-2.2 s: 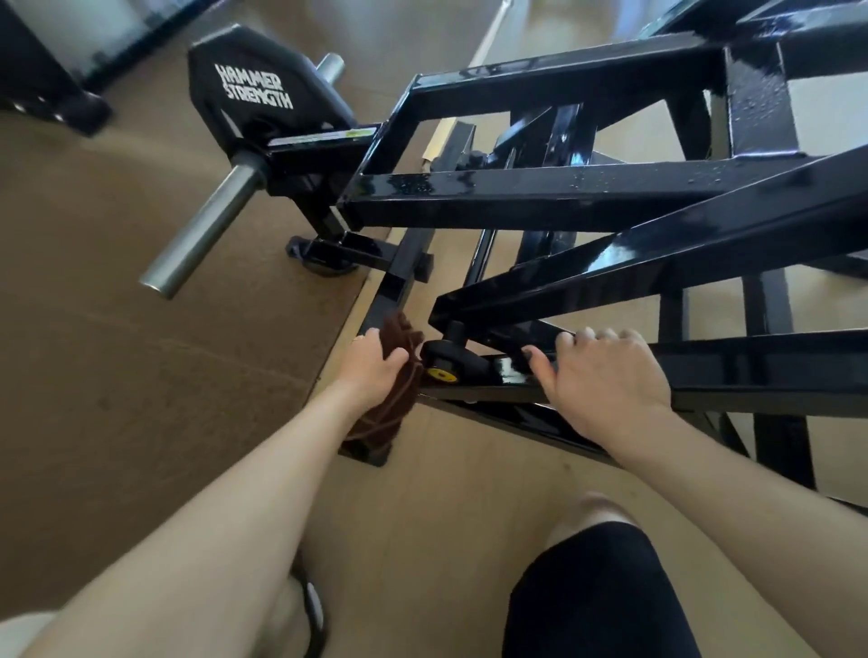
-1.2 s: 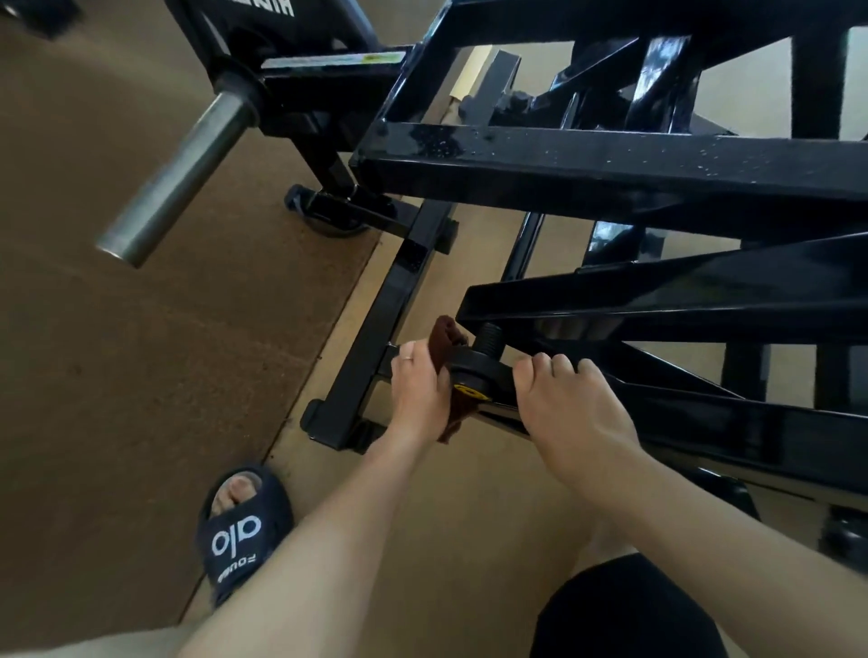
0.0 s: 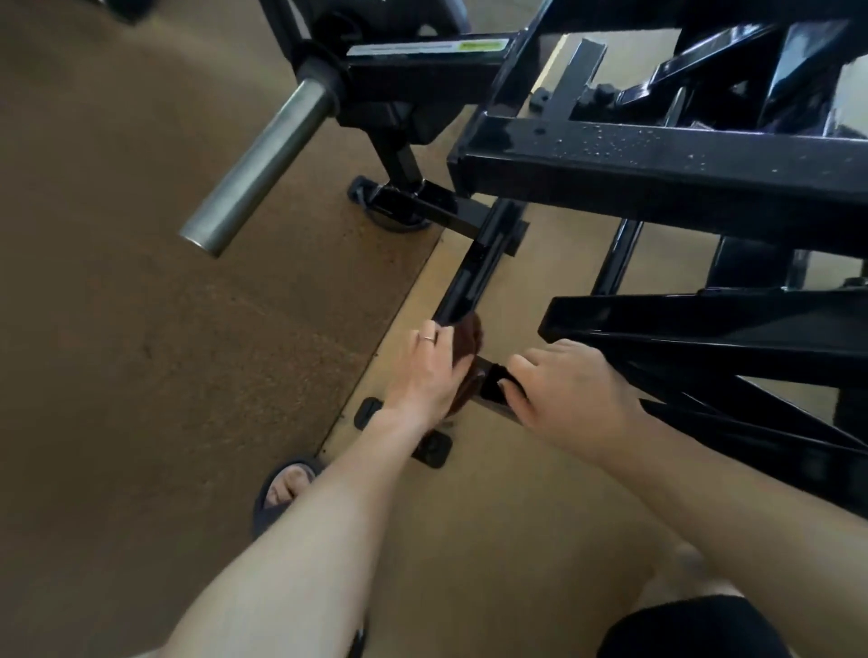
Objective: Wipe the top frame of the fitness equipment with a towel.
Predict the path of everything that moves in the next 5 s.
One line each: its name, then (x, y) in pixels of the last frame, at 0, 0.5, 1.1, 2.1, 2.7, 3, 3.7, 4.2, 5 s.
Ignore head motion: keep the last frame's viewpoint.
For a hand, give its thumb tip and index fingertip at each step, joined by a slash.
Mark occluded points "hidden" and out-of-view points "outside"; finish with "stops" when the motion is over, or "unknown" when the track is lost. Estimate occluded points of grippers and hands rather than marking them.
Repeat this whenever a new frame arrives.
brown towel: (468, 350) (464, 322) (498, 261) (471, 270) (451, 309) (420, 402) (488, 485) (586, 504) (753, 486)
left hand: (464, 348)/(449, 338) (458, 325)/(442, 314) (493, 236)/(473, 226) (469, 266)/(447, 257) (451, 303)/(426, 290) (422, 404)/(400, 392) (537, 454)/(520, 440) (592, 438)/(583, 441) (672, 448)/(668, 391)
right hand: (503, 374)/(524, 385) (507, 368)/(528, 386) (515, 380)/(524, 391) (512, 380)/(525, 394) (516, 370)/(533, 389) (506, 367)/(528, 382) (591, 502)/(589, 459) (612, 473)/(610, 454) (741, 508)/(764, 488)

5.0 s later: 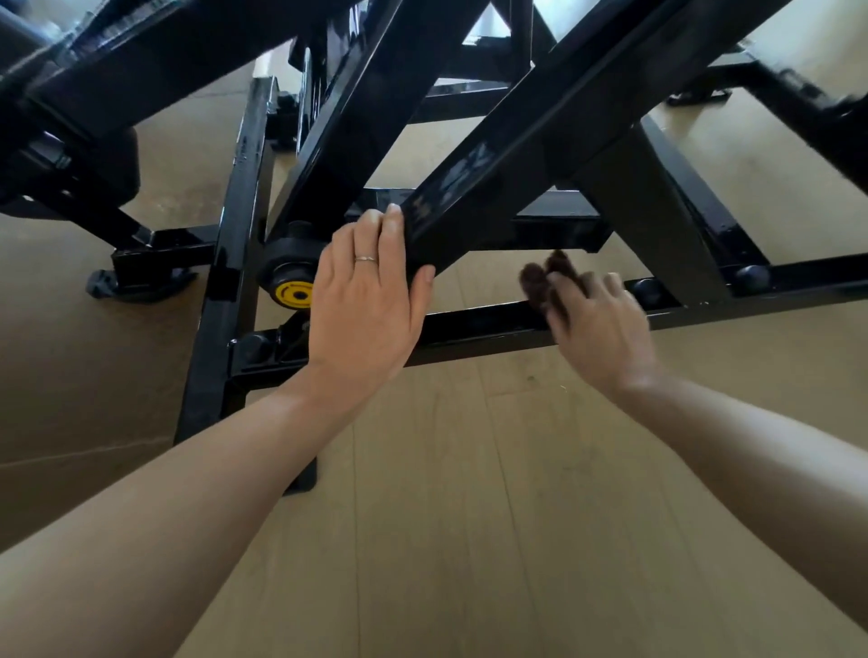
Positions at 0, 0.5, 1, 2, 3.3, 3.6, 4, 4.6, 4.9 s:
brown towel: (549, 282) (422, 332) (487, 299) (421, 337) hidden (530, 197) (557, 275) (599, 397) (758, 285)
left hand: (418, 256)/(379, 209) (416, 255)/(376, 207) (416, 257)/(374, 208) (416, 255)/(375, 207) (414, 252)/(377, 209) (416, 256)/(378, 209) (417, 256)/(379, 208) (417, 260)/(379, 213) (535, 132)/(480, 63)
right hand: (553, 304)/(560, 279) (424, 354)/(405, 311) (482, 323)/(475, 287) (425, 355)/(403, 316) (470, 247)/(455, 199) (547, 240)/(545, 177) (474, 253)/(455, 218) (580, 372)/(572, 349) (753, 258)/(731, 236)

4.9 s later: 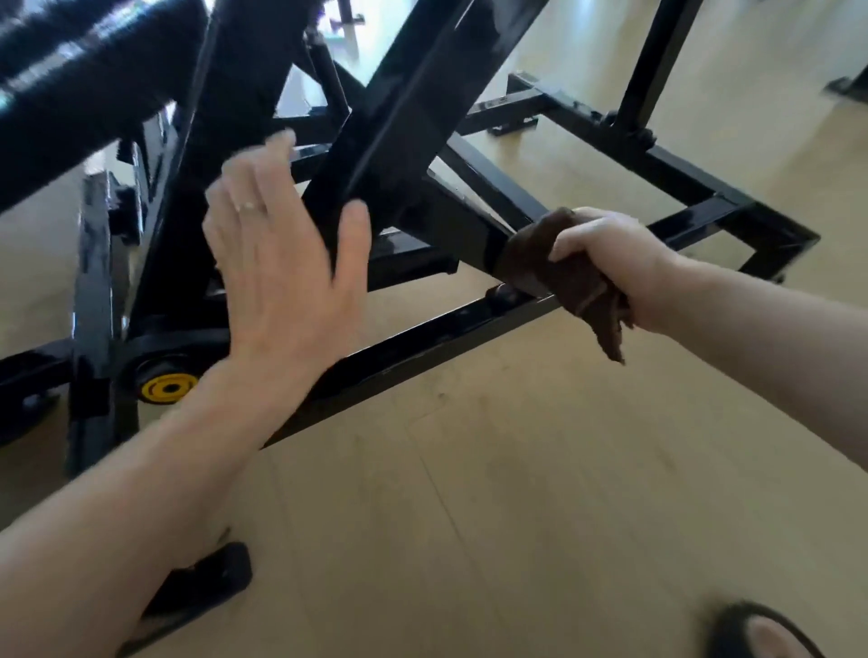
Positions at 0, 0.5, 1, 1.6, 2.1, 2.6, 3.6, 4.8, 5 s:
brown towel: (563, 271) (471, 120) (520, 241) (531, 253) (463, 157) (493, 214) (568, 251) (650, 234) (613, 224)
left hand: (342, 200)/(284, 152) (422, 38)/(398, 53) (412, 41)/(385, 57) (427, 42)/(391, 37) (429, 42)/(393, 42) (459, 92)/(386, 105) (546, 280)/(509, 251) (586, 282)/(554, 247) (583, 281)/(556, 251)
right hand: (551, 253)/(534, 240) (457, 137)/(430, 132) (534, 204)/(520, 224) (536, 217)/(519, 219) (467, 153)/(440, 167) (506, 204)/(489, 204) (575, 268)/(569, 266) (668, 200)/(652, 209) (610, 235)/(598, 234)

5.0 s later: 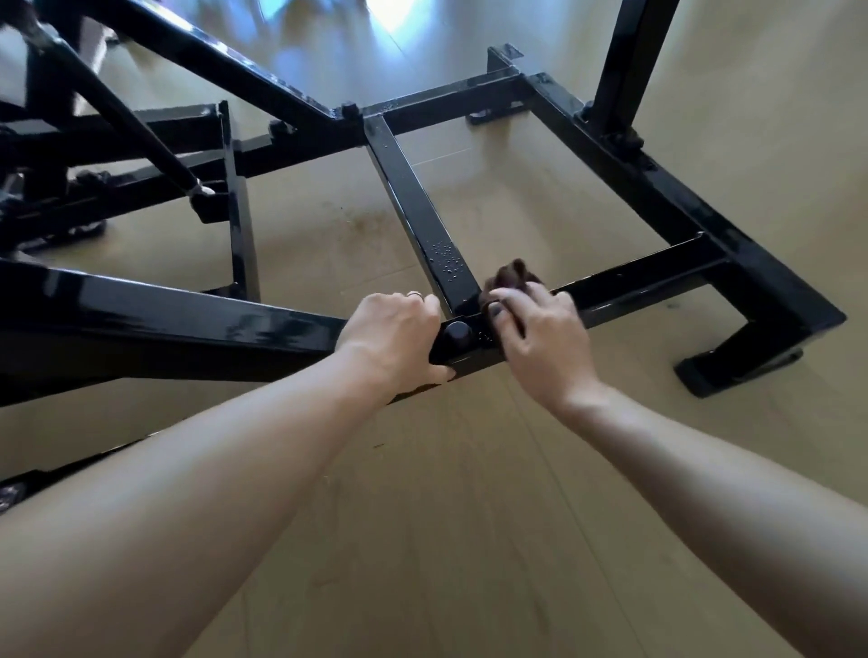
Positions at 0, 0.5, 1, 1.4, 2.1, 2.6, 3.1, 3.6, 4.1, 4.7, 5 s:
brown towel: (510, 285) (583, 265) (569, 282) (489, 301) (497, 294) (691, 230) (603, 250) (786, 262) (691, 174) (789, 263) (684, 163)
left hand: (459, 362)/(422, 320) (461, 358)/(424, 320) (459, 357)/(424, 318) (458, 358)/(426, 312) (471, 357)/(428, 299) (582, 322)/(563, 291) (590, 317)/(562, 287) (620, 312)/(563, 292) (617, 311)/(562, 294) (622, 310)/(565, 293) (623, 309)/(570, 293)
right hand: (499, 304)/(495, 295) (577, 271)/(578, 262) (560, 283)/(560, 268) (473, 310)/(475, 292) (470, 322)/(471, 300) (685, 235)/(676, 223) (602, 272)/(590, 260) (785, 277)/(772, 262) (681, 192)/(678, 182) (787, 272)/(774, 256) (672, 170)/(669, 169)

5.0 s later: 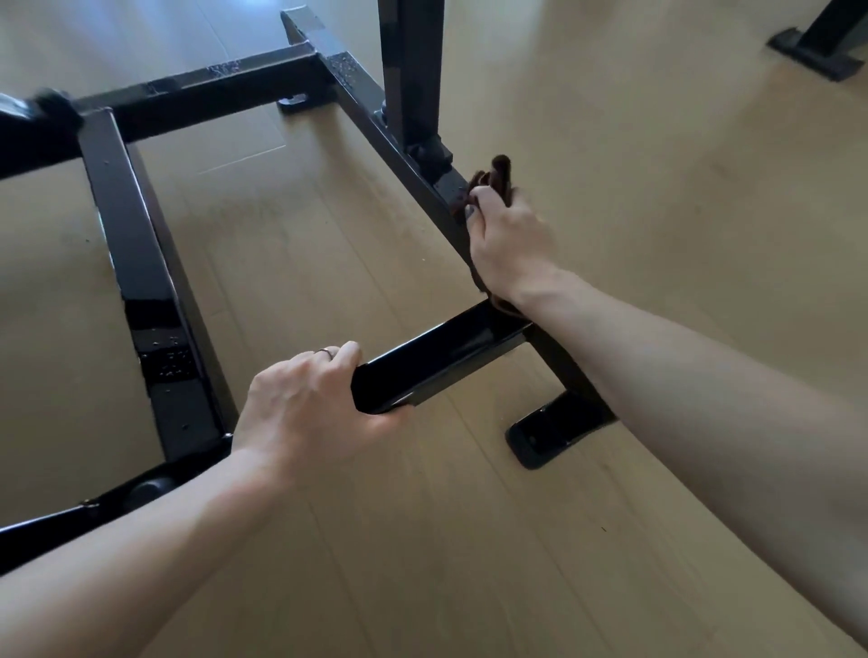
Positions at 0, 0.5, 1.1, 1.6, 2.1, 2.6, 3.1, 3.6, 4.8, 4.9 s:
brown towel: (488, 190) (482, 198) (517, 234) (586, 317) (343, 343) (259, 439) (217, 460) (264, 457) (193, 273) (186, 262)
left hand: (410, 406)/(341, 392) (409, 406)/(339, 392) (410, 403)/(343, 389) (407, 402)/(343, 384) (258, 452)/(234, 360) (154, 353)/(183, 315) (160, 427)/(168, 392) (289, 477)/(246, 400) (170, 265)/(101, 267) (165, 255)/(100, 258)
right hand: (473, 201)/(476, 195) (471, 215)/(468, 207) (508, 252)/(506, 244) (580, 331)/(568, 317) (345, 389)/(338, 377) (241, 445)/(206, 399) (220, 532)/(203, 364) (298, 525)/(263, 372) (308, 485)/(295, 413) (311, 484)/(295, 413)

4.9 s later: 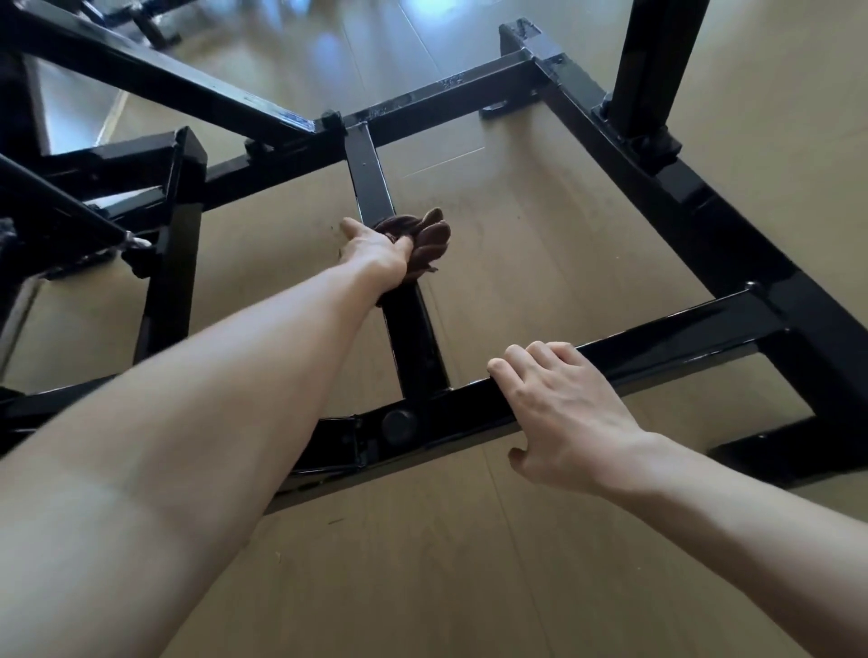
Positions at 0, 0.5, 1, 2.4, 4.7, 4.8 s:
brown towel: (416, 244) (447, 320) (411, 231) (448, 341) outside hidden
left hand: (405, 237)/(359, 237) (431, 309)/(375, 290) (398, 227)/(356, 222) (440, 337)/(389, 320) unknown
right hand: (508, 449)/(498, 384) (522, 434)/(512, 392) (529, 427)/(510, 396) (536, 434)/(513, 395) unknown

